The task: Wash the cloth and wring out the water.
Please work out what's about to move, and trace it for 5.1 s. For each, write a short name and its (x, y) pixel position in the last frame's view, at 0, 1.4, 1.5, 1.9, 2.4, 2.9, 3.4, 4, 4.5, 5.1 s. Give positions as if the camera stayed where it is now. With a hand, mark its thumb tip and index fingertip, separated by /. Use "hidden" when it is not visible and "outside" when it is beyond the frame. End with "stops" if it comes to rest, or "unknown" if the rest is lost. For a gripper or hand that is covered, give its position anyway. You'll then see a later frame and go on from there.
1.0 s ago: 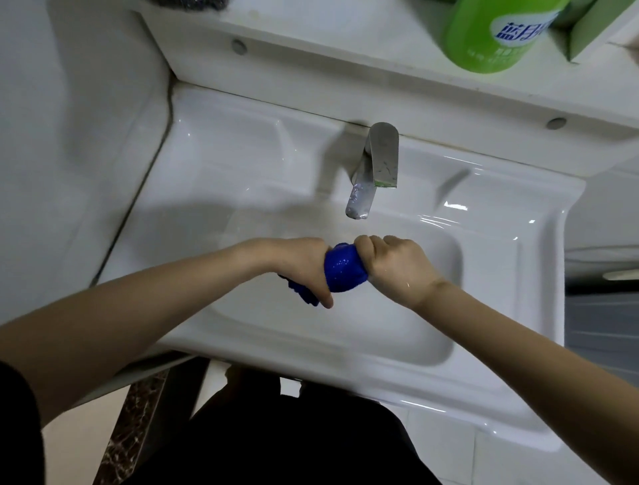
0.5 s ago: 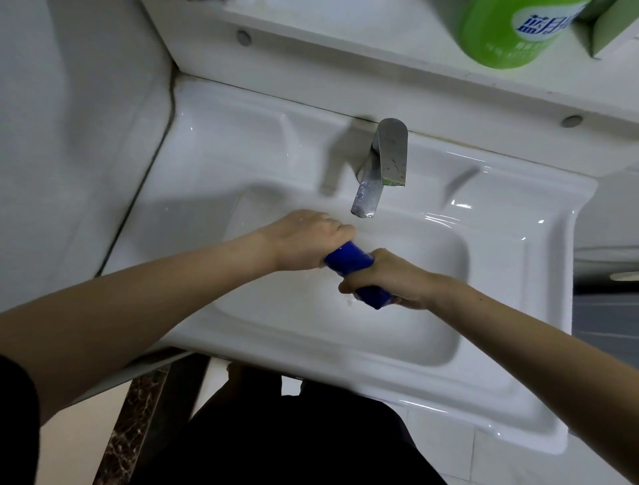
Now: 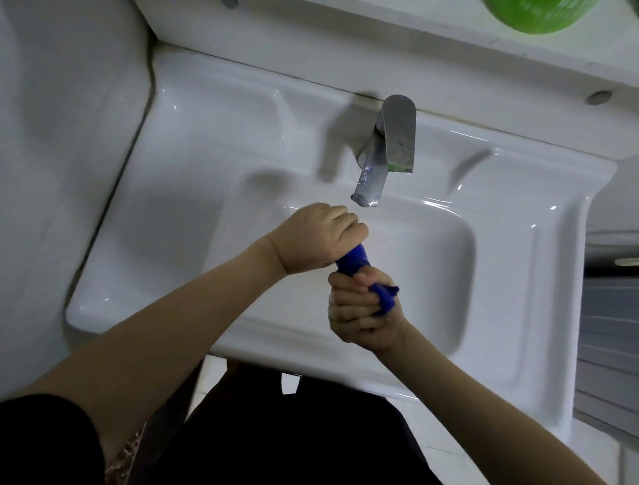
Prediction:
blue cloth: (359, 270) (344, 252) (340, 262) (321, 275) (329, 271) (309, 265) (334, 265) (333, 288) (323, 323) outside
left hand: (340, 226)/(342, 235) (317, 224)/(315, 179) (329, 236)/(327, 213) (313, 267)/(319, 225) (310, 227)/(319, 235) (328, 226)/(288, 243) (303, 224)/(294, 233) (297, 227)/(264, 247) (267, 278)/(258, 294) (310, 442)/(324, 460)

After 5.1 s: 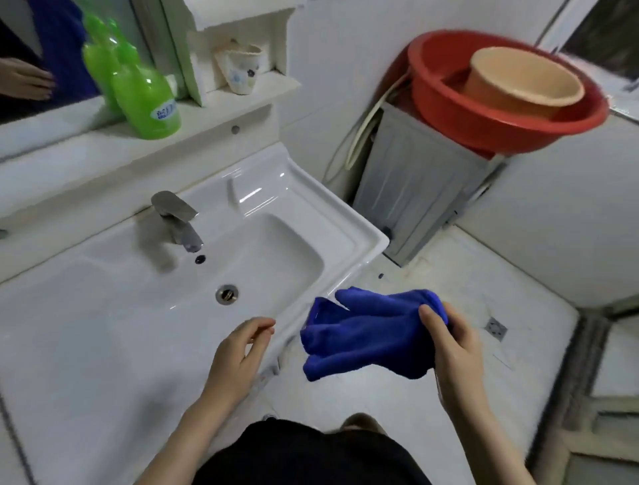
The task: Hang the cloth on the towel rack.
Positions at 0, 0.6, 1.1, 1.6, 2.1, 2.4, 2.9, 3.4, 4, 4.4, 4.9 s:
blue cloth: (375, 334) (580, 475) (555, 334) (505, 202) (455, 135) (459, 77) (463, 13) outside outside outside outside
left hand: (269, 330)/(279, 326) (424, 392)/(430, 388) (434, 312)/(446, 310) (421, 218)/(429, 216) (402, 174)/(413, 162) (422, 94)/(409, 89) (433, 3)/(420, 25) outside outside outside outside
right hand: (419, 308)/(412, 319) (597, 440)/(604, 466) (574, 321)/(568, 321) (509, 189)/(507, 193) (448, 119)/(447, 130) (450, 59)/(454, 67) outside outside outside outside outside

